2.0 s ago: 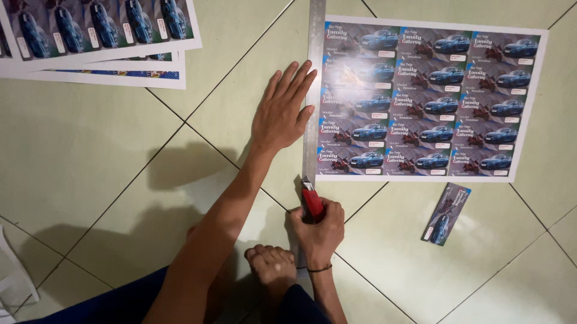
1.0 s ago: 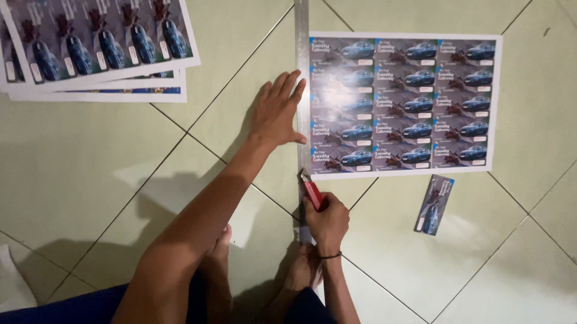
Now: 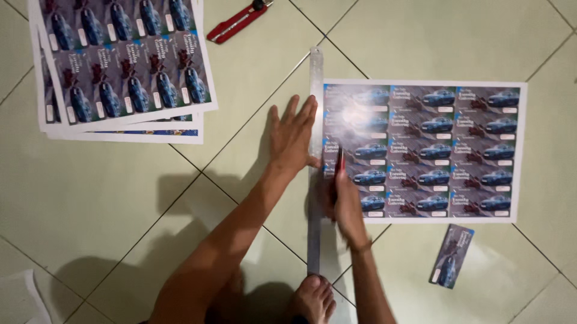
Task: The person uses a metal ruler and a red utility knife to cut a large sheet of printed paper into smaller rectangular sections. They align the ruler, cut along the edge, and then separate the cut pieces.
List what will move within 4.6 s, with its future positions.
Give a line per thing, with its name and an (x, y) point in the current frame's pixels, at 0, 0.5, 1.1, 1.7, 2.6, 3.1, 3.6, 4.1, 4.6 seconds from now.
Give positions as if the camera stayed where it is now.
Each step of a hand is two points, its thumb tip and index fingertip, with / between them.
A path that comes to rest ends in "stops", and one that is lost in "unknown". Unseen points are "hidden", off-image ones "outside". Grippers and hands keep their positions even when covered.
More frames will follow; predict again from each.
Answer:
red utility knife: (340, 169) (331, 103) (328, 99) (326, 153) (322, 203) (321, 234) (322, 236) (359, 236) (372, 256)
left hand: (319, 167)/(316, 104) (313, 163)/(318, 102) (309, 159)/(316, 103) (303, 144)/(318, 112) (312, 191)/(315, 135) (313, 198)/(313, 133) (314, 197)/(313, 133) (352, 207)/(350, 161) (354, 199)/(351, 145)
right hand: (343, 169)/(326, 198) (334, 103)/(321, 129) (331, 101)/(319, 124) (327, 154)/(317, 181) (323, 206)/(313, 231) (321, 238)/(318, 264) (324, 243)/(316, 270) (353, 251)/(368, 238) (361, 269)/(383, 259)

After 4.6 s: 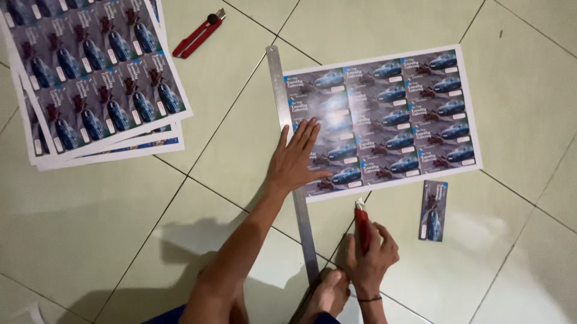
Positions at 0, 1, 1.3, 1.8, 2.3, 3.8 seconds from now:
stack of cut printed cards: hidden (328, 117) (331, 122) (339, 136) (342, 157) (342, 166)
left hand: (332, 173)/(318, 124) (332, 138)/(317, 88) (325, 142)/(321, 81) (328, 154)/(324, 115) (333, 172)/(326, 134) (339, 173)/(333, 151)
right hand: (352, 236)/(369, 222) (337, 153)/(333, 99) (335, 161)/(333, 89) (341, 167)/(335, 108) (342, 180)/(339, 133) (366, 162)/(373, 147)

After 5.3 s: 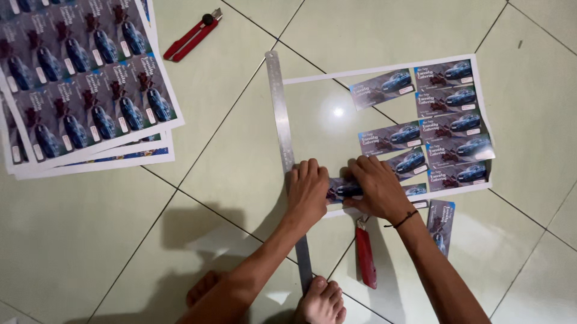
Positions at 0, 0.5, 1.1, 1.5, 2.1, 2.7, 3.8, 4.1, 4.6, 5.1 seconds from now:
stack of cut printed cards: (341, 190) (343, 196) (331, 196) (315, 198) (319, 201) (320, 201) (321, 202) (329, 199) (317, 192) (318, 187)
left hand: (325, 202)/(322, 177) (325, 203)/(325, 191) (333, 188)/(337, 177) (313, 186)/(318, 181) (324, 189)/(329, 186) (325, 190)/(330, 187) (327, 189)/(329, 187) (356, 202)/(345, 183) (321, 179)/(321, 176) (318, 168)/(317, 165)
right hand: (345, 207)/(349, 177) (345, 209)/(350, 190) (334, 222)/(342, 200) (394, 221)/(394, 204) (395, 215)/(402, 201) (388, 212)/(386, 190) (381, 203)/(380, 194) (363, 189)/(364, 184) (390, 180)/(388, 142) (389, 181)/(398, 142)

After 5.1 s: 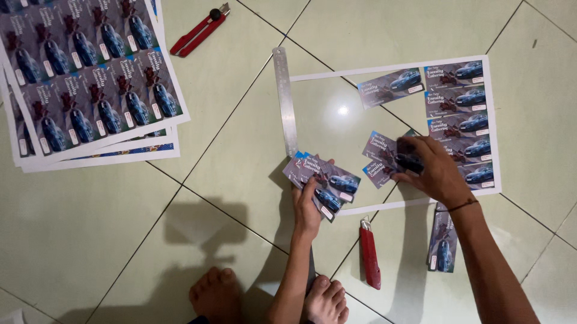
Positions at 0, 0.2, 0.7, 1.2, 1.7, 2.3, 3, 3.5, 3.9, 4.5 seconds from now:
stack of cut printed cards: (320, 184) (321, 188) (320, 194) (319, 195) (322, 191) (306, 198) (321, 173) (337, 144) (358, 142) (409, 161)
left hand: (321, 164)/(320, 161) (312, 177)/(321, 163) (308, 181)/(322, 169) (309, 182)/(323, 171) (328, 184)/(326, 179) (290, 175)/(287, 165) (307, 158)/(296, 148) (328, 132)/(312, 121) (353, 133)/(351, 125) (407, 144)/(400, 139)
right hand: (393, 179)/(402, 140) (394, 179)/(404, 138) (395, 180)/(402, 134) (397, 183)/(416, 164) (326, 214)/(340, 200) (362, 151)/(377, 122) (384, 110)/(376, 78) (374, 134)/(377, 109) (361, 166)/(371, 129) (430, 181)/(466, 178)

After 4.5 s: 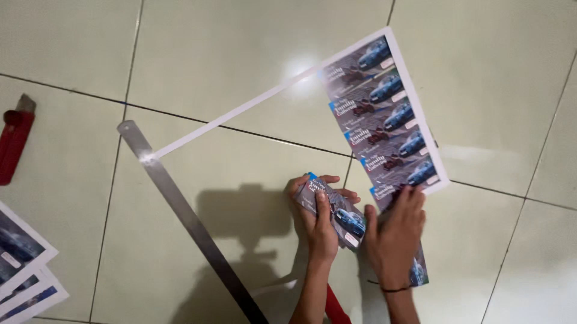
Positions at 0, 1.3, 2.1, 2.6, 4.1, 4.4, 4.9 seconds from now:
stack of cut printed cards: (331, 210) (336, 217) (342, 216) (340, 206) (341, 169) (340, 171) (336, 167)
left hand: (321, 191)/(314, 181) (317, 201)/(306, 186) (333, 202)/(315, 184) (326, 190)/(316, 167) (320, 149)/(313, 130) (322, 153)/(312, 138) (341, 156)/(323, 136)
right hand: (371, 207)/(409, 187) (369, 204)/(407, 181) (374, 210)/(383, 195) (383, 168)/(395, 129) (372, 156)/(377, 115) (372, 162)/(382, 139) (336, 154)/(344, 135)

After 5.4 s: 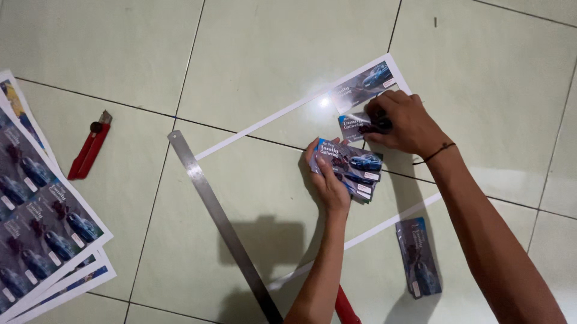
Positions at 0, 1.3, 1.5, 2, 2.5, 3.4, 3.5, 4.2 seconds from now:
stack of cut printed cards: (346, 167) (345, 171) (346, 171) (346, 171) (350, 172) (333, 183) (330, 201) (368, 252)
left hand: (321, 158)/(320, 139) (336, 157)/(325, 142) (334, 159)/(324, 143) (333, 159)/(324, 144) (337, 160)/(326, 144) (327, 170)/(312, 150) (320, 185)/(300, 166) (352, 239)/(332, 212)
right hand: (370, 139)/(371, 113) (347, 113)/(357, 85) (336, 108)/(373, 74) (345, 127)/(362, 100) (370, 115)/(370, 77) (337, 202)/(343, 163) (333, 238)/(348, 177) (365, 281)/(379, 265)

